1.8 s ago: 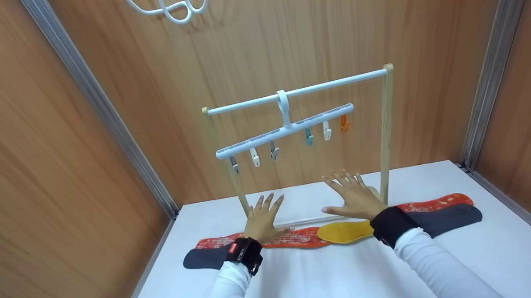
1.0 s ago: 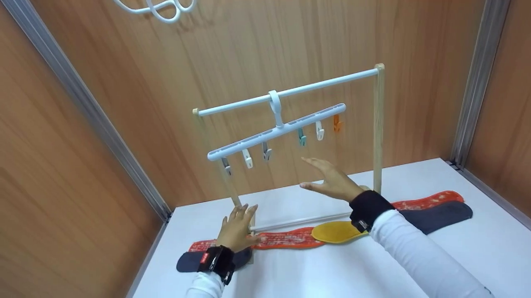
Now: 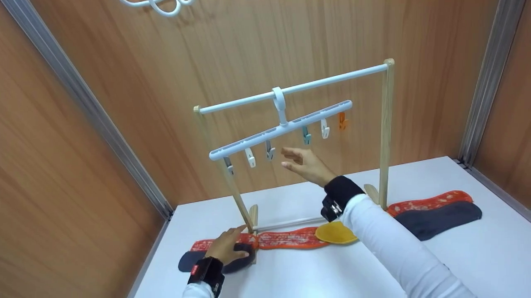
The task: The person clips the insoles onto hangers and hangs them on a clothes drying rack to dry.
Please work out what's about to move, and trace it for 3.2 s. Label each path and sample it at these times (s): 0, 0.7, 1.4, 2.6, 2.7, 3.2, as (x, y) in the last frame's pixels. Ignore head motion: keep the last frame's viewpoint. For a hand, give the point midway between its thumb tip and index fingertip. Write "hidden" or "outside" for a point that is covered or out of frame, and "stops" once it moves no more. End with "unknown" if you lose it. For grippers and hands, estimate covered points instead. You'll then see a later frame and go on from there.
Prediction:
dark gray insole: (216, 259) (216, 258) (216, 258) (214, 271) (214, 272) (216, 267)
left hand: (244, 242) (234, 249) (234, 250) (228, 262) (227, 262) (226, 257)
right hand: (278, 159) (268, 147) stops

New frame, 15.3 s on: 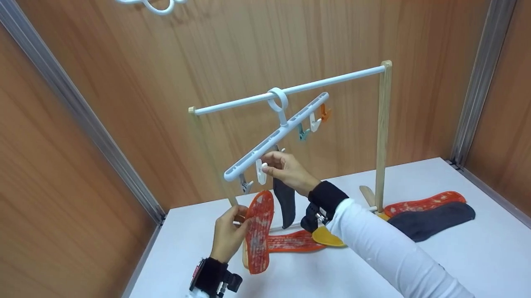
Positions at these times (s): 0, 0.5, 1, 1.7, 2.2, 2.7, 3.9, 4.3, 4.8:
red patterned insole: (259, 232) (260, 228) (258, 223) (265, 218) (265, 215) (271, 208) (265, 201) stops
left hand: (247, 216) (247, 213) (245, 209) (251, 204) (252, 203) (253, 206) (297, 246) (298, 239) (300, 238)
right hand: (256, 165) (256, 165) (253, 164) (258, 165) (259, 165) (261, 164) (272, 169) (277, 172) (281, 175)

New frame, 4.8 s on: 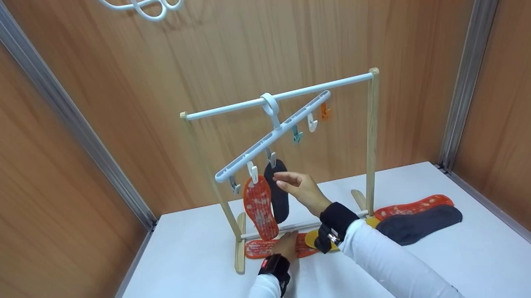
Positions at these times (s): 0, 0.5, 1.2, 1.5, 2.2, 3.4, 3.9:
red patterned insole: (282, 247) (282, 250) (281, 242) (281, 240) (261, 251) (244, 247) (243, 247)
left hand: (293, 242) (291, 245) (287, 234) (287, 232) (260, 247) (235, 249) (232, 250)
right hand: (273, 180) (269, 182) (268, 183) (265, 183) (242, 182) (223, 175) (219, 178)

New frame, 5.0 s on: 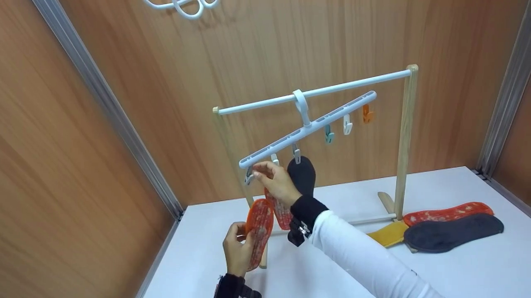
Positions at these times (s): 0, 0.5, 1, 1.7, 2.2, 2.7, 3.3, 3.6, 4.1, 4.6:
red patterned insole: (258, 233) (258, 231) (259, 232) (257, 231) (260, 229) (261, 229) (262, 229) (262, 228) (261, 225) (262, 223)
left hand: (247, 230) (247, 228) (248, 228) (245, 227) (248, 226) (249, 225) (252, 223) (251, 223) (250, 220) (251, 218)
right hand: (250, 171) (252, 174) (256, 177) (257, 177) (259, 177) (260, 178) (261, 178) (259, 178) (259, 178) (274, 181)

